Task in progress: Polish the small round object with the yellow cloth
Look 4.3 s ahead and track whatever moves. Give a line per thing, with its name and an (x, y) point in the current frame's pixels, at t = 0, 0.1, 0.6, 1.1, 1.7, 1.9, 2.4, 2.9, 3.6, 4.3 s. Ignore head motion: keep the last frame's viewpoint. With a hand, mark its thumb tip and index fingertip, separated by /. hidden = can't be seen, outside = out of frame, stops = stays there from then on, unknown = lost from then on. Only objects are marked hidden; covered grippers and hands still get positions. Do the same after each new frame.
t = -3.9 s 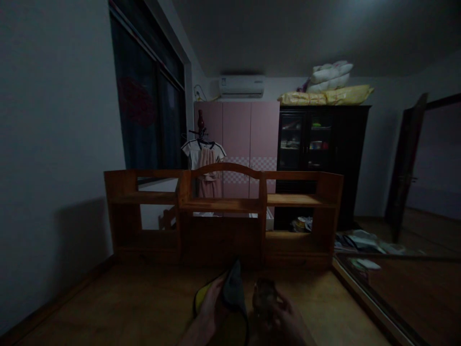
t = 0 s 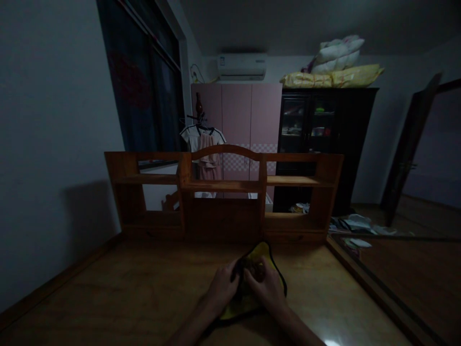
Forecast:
yellow cloth with dark trim: (249, 286) (247, 288) (247, 285) (247, 285) (242, 298) (242, 297) (244, 292) (244, 287) (238, 292) (243, 284)
left hand: (239, 272)/(246, 258) (237, 272)/(244, 259) (238, 271)/(242, 254) (235, 274)/(240, 255) (239, 274)/(244, 264) (240, 275)/(243, 259) (238, 268)/(241, 261) (233, 270)/(239, 255) (238, 270)/(242, 267) (236, 267)/(239, 255)

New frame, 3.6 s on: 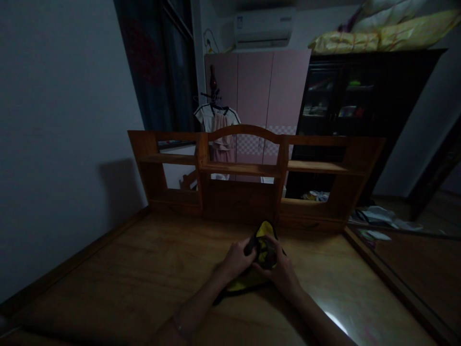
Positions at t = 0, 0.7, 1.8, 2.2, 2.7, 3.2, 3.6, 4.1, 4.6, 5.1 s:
yellow cloth with dark trim: (255, 267) (260, 261) (253, 276) (253, 278) (258, 267) (255, 278) (257, 272) (254, 284) (261, 284) (261, 283)
left hand: (256, 249)/(258, 246) (253, 246)/(255, 236) (255, 248)/(257, 244) (252, 246)/(254, 240) (254, 246)/(257, 239) (254, 249)/(256, 243) (252, 249)/(256, 241) (261, 251)/(261, 247) (264, 259)/(266, 252) (255, 250)/(255, 248)
right hand: (257, 265)/(266, 238) (257, 265)/(266, 233) (258, 267)/(266, 240) (256, 265)/(263, 237) (255, 271)/(265, 240) (254, 271)/(264, 240) (252, 274)/(259, 238) (259, 268)/(263, 239) (260, 270)/(264, 239) (257, 272)/(258, 239)

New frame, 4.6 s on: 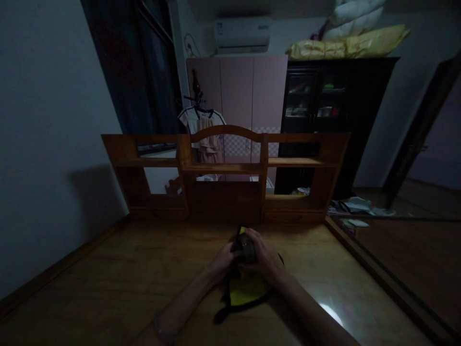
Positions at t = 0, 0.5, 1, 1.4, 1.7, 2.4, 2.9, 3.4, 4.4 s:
yellow cloth with dark trim: (245, 277) (245, 276) (242, 266) (245, 276) (248, 278) (248, 277) (249, 268) (248, 269) (252, 277)
left hand: (248, 252)/(250, 245) (239, 244)/(239, 243) (237, 247)/(239, 235) (241, 241)/(241, 242) (245, 246)/(245, 243) (239, 243)/(240, 239) (238, 248)/(240, 237) (242, 247)/(244, 241) (242, 244)/(244, 237)

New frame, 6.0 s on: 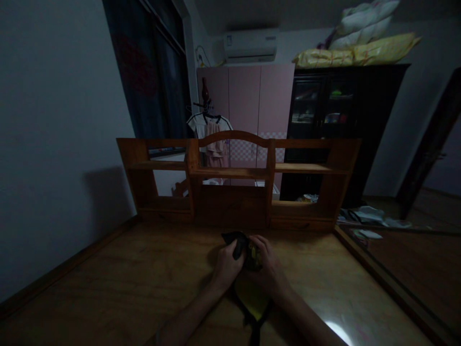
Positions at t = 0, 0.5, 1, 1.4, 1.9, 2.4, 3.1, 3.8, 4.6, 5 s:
yellow cloth with dark trim: (251, 283) (250, 285) (251, 286) (252, 282) (253, 282) (253, 281) (252, 283) (254, 277) (264, 288) (265, 289)
small round glass object: (254, 256) (250, 261) (250, 261) (249, 260) (248, 261) (247, 262) (251, 260) (255, 253) (260, 248) (257, 250)
left hand: (244, 250)/(244, 250) (247, 250)/(249, 246) (245, 249)/(249, 247) (244, 257)/(247, 247) (239, 257)/(243, 251) (237, 258)/(245, 251) (242, 252)/(244, 253) (248, 252)/(249, 250) (248, 247)/(256, 246) (246, 245)/(257, 245)
right hand: (250, 266)/(250, 238) (249, 270)/(250, 238) (250, 272)/(248, 237) (249, 272)/(248, 238) (248, 273)/(246, 239) (245, 273)/(245, 240) (247, 273)/(251, 236) (254, 262)/(259, 231) (251, 258)/(265, 228) (250, 262)/(264, 227)

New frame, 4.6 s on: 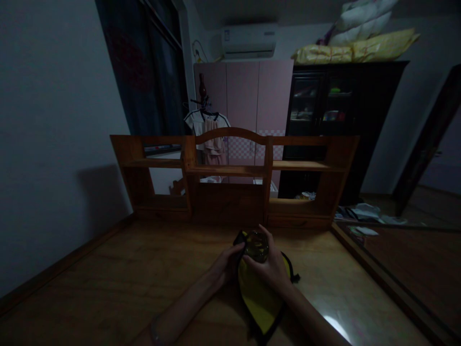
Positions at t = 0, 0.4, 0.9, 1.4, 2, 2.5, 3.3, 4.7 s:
yellow cloth with dark trim: (261, 286) (261, 287) (258, 279) (254, 275) (258, 275) (258, 271) (254, 265) (252, 270)
left hand: (244, 245)/(254, 245) (243, 243)/(254, 243) (238, 240)/(247, 238) (238, 241)/(245, 237) (247, 248)/(254, 246) (245, 254)/(250, 243) (246, 247)/(250, 244) (244, 246)/(245, 246)
right hand: (248, 256)/(262, 226) (247, 260)/(261, 225) (244, 264)/(253, 230) (246, 262)/(253, 232) (252, 253)/(261, 231) (250, 257)/(258, 232) (255, 260)/(252, 232) (252, 263)/(245, 238)

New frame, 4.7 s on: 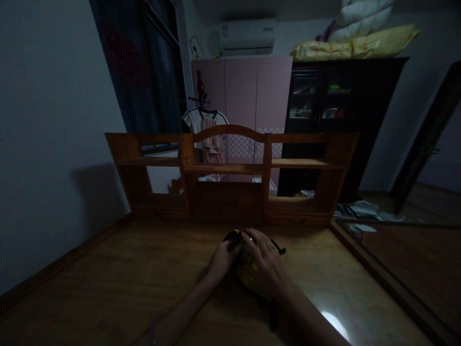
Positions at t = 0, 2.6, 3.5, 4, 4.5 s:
yellow cloth with dark trim: (251, 268) (255, 260) (260, 269) (257, 267) (254, 264)
left hand: (243, 245)/(244, 244) (247, 243)/(247, 232) (250, 246)/(248, 237) unknown
right hand: (250, 261)/(243, 236) (251, 254)/(252, 230) (255, 240)/(260, 217) unknown

